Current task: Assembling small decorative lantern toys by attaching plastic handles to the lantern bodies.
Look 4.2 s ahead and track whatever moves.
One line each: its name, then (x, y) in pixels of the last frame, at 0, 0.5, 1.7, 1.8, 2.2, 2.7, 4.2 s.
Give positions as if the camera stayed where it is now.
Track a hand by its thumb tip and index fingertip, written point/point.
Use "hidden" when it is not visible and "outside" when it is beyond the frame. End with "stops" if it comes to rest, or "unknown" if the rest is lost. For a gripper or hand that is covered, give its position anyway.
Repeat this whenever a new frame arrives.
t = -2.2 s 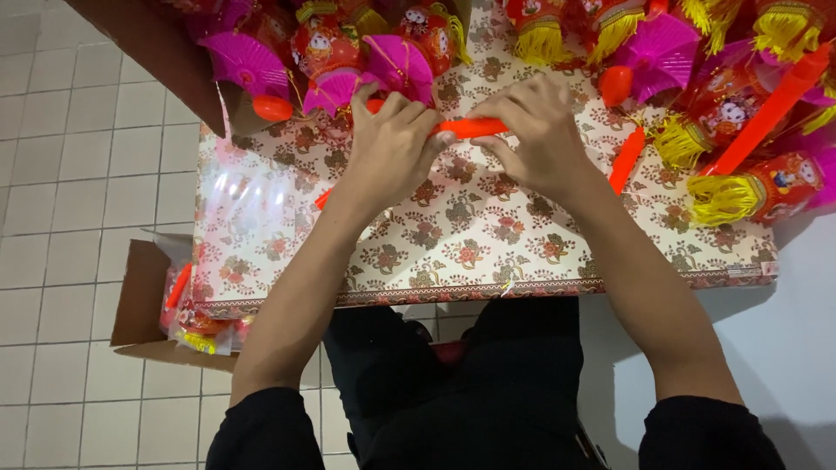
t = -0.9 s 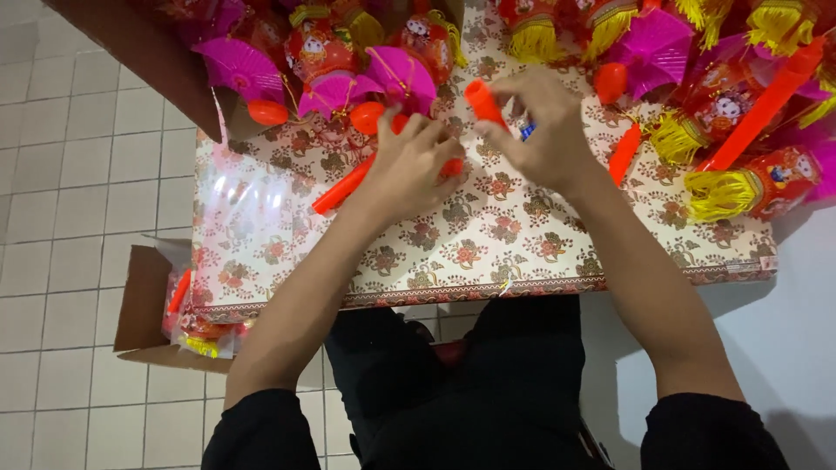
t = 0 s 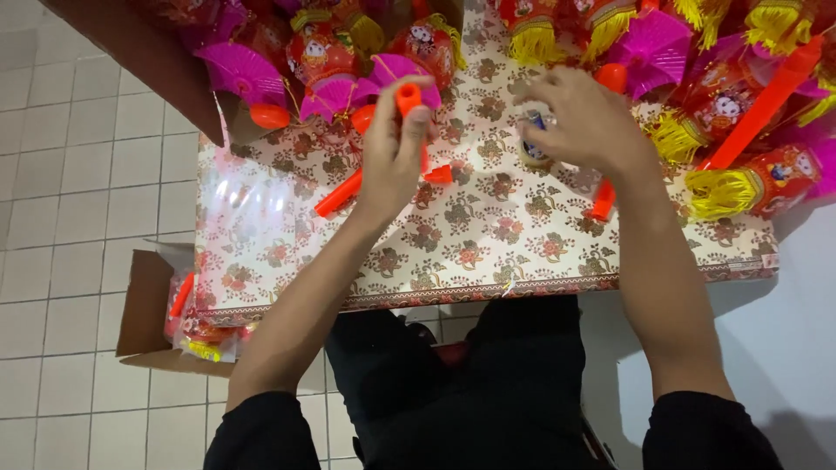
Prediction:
orange plastic handle tube: (413, 120) (449, 141) (456, 147) (455, 150) (455, 146) (513, 100) (468, 140)
blue and white battery: (536, 125) (537, 117) (498, 136) (489, 141) (436, 127) (501, 64) hidden
left hand: (421, 104)/(433, 87) (473, 149)/(480, 122) (477, 155)/(485, 123) (480, 158)/(488, 123) (447, 150)/(471, 114) (455, 170)/(433, 149) (450, 149)/(455, 120)
right hand: (521, 126)/(517, 101) (525, 137)/(524, 115) (503, 143)/(527, 135) (487, 150)/(509, 144) (452, 168)/(461, 120) (496, 109)/(496, 101) (471, 131)/(476, 139)

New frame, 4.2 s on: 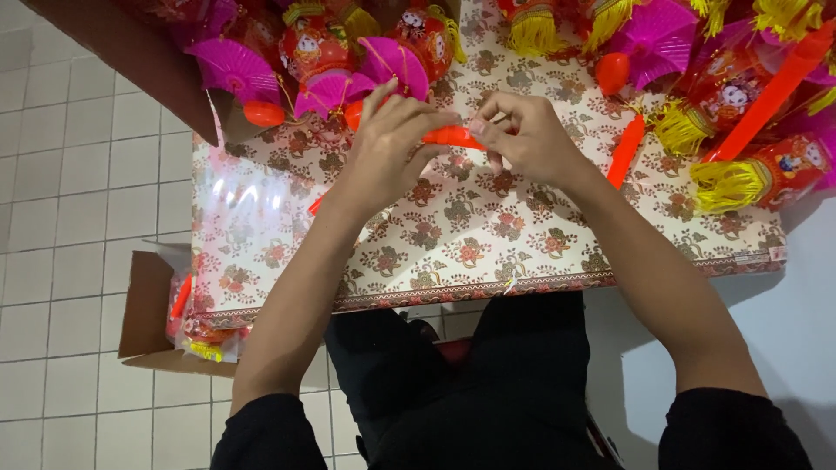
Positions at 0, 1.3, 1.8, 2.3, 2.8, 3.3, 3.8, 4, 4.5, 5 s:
orange plastic handle tube: (468, 137) (476, 114) (480, 108) (481, 105) (480, 108) (480, 112) (480, 110) (477, 117) (478, 122) (472, 131)
left hand: (450, 147)/(454, 117) (441, 128)/(438, 101) (445, 130)/(440, 101) (446, 129)/(438, 98) (446, 131)/(440, 100) (442, 131)/(440, 99) (440, 136)/(437, 96) (442, 136)/(441, 103) (444, 136)/(444, 107) (441, 138)/(440, 118)
right hand: (471, 127)/(476, 136) (517, 75)/(508, 114) (518, 75)/(508, 97) (526, 75)/(512, 97) (520, 72)/(508, 94) (523, 70)/(514, 119) (510, 82)/(506, 103) (518, 82)/(506, 118) (501, 83)/(517, 138) (483, 108)/(494, 140)

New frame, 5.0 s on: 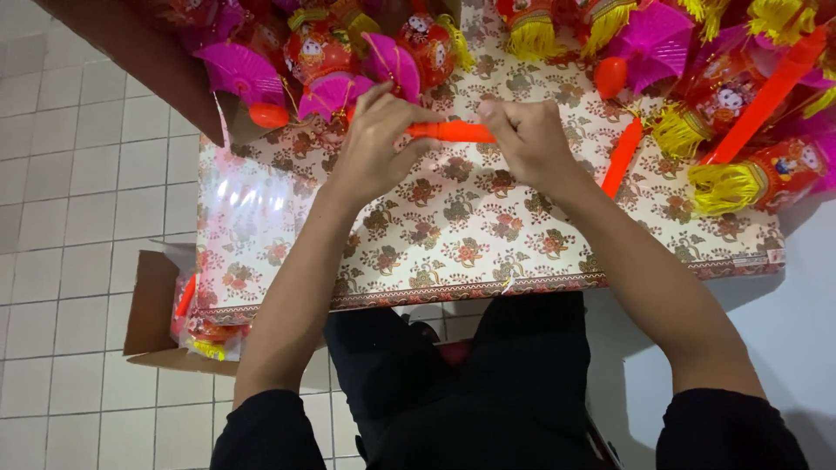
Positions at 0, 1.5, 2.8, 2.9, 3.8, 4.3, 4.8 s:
red toy lantern with pink roof: (411, 56) (416, 67) (456, 101) (451, 120) (453, 135) (417, 91) (403, 76)
orange plastic handle tube: (470, 132) (475, 161) (529, 125) (534, 127) (537, 101) (521, 99) (486, 134)
left hand: (439, 139)/(439, 119) (447, 142)/(457, 142) (435, 140)/(406, 46) (443, 161)/(397, 45) (451, 208)/(448, 102) (420, 130)/(379, 55) (428, 125)/(368, 59)
right hand: (481, 110)/(491, 141) (463, 140)/(454, 182) (536, 130)/(518, 156) (546, 131)/(527, 158) (537, 82)/(523, 62) (505, 94)/(501, 94) (461, 146)/(461, 113)

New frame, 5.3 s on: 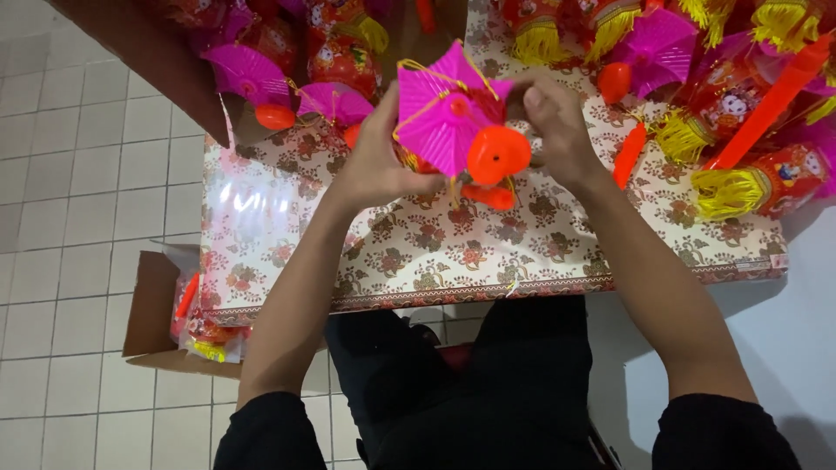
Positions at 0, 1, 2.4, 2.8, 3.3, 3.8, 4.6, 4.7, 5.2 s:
red toy lantern with pink roof: (449, 115) (458, 153) (487, 194) (492, 206) (475, 214) (485, 193) (469, 136) (465, 125) (404, 87)
orange plastic handle tube: (487, 196) (492, 233) (481, 276) (486, 296) (458, 326) (489, 302) (515, 263) (508, 250) (470, 182)
left hand: (453, 181)/(429, 78) (448, 220)/(466, 124) (461, 254)/(501, 170) (459, 266)/(504, 177) (447, 258)/(483, 190) (458, 248)/(488, 144) (468, 205)/(460, 117) (463, 193)/(444, 101) (440, 157)/(389, 66)
right hand: (528, 91)/(498, 99) (517, 91)/(508, 98) (494, 149)/(494, 141) (535, 111)/(529, 121) (500, 112)/(488, 118) (525, 137)/(498, 125) (487, 164)/(484, 164) (445, 195)/(439, 202) (468, 195)/(517, 159)

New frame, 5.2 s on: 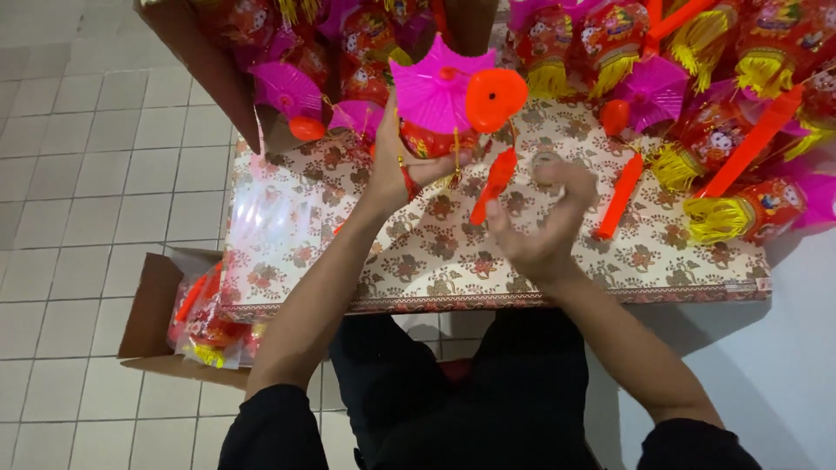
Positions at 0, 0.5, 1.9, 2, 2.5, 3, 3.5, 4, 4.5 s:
red toy lantern with pink roof: (439, 102) (412, 91) (445, 112) (448, 113) (446, 127) (446, 166) (451, 191) stops
orange plastic handle tube: (492, 189) (502, 154) (545, 119) (545, 111) (540, 112) (540, 124) (506, 161) (514, 156) (508, 160)
left hand: (467, 165)/(427, 83) (443, 132)/(395, 73) (439, 117)/(415, 81) (442, 117)/(424, 84) (468, 128)/(430, 99) (457, 136)/(427, 122) (499, 162)/(483, 143) (488, 151)/(481, 136) (489, 154)/(475, 137)
right hand: (490, 200)/(537, 170) (494, 165)/(493, 140) (550, 117)/(531, 125) (552, 116)/(533, 131) (547, 111)/(522, 114) (546, 112)/(554, 148) (509, 153)/(501, 168) (494, 166)/(501, 131) (498, 167)/(498, 139)

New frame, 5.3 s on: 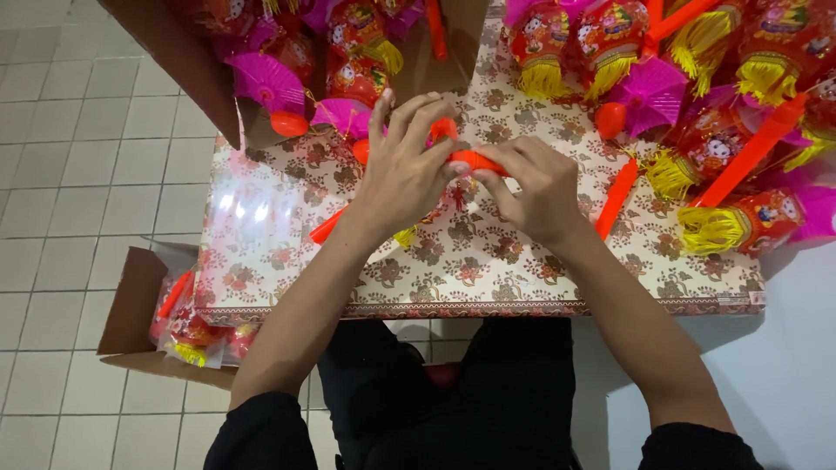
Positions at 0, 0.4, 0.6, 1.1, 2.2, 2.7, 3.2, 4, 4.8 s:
orange plastic handle tube: (487, 164) (491, 165) (492, 164) (490, 170) (483, 168) (544, 139) (572, 158) (596, 156) (581, 156)
blue and white battery: hidden hidden hidden hidden hidden (531, 123) (545, 158) (544, 168) (535, 162)
left hand: (472, 163)/(457, 144) (477, 169)/(468, 145) (477, 167)/(459, 149) (476, 167)/(460, 151) (465, 168)/(464, 150) (437, 135)/(444, 119) (446, 147)/(449, 131) (449, 152)/(449, 136) (455, 158)/(455, 142)
right hand: (472, 169)/(476, 146) (478, 166)/(476, 151) (475, 169)/(476, 153) (470, 172)/(477, 153) (484, 165)/(475, 156) (535, 135)/(527, 116) (544, 165)/(543, 155) (573, 168)/(573, 154) (563, 179)/(559, 152)

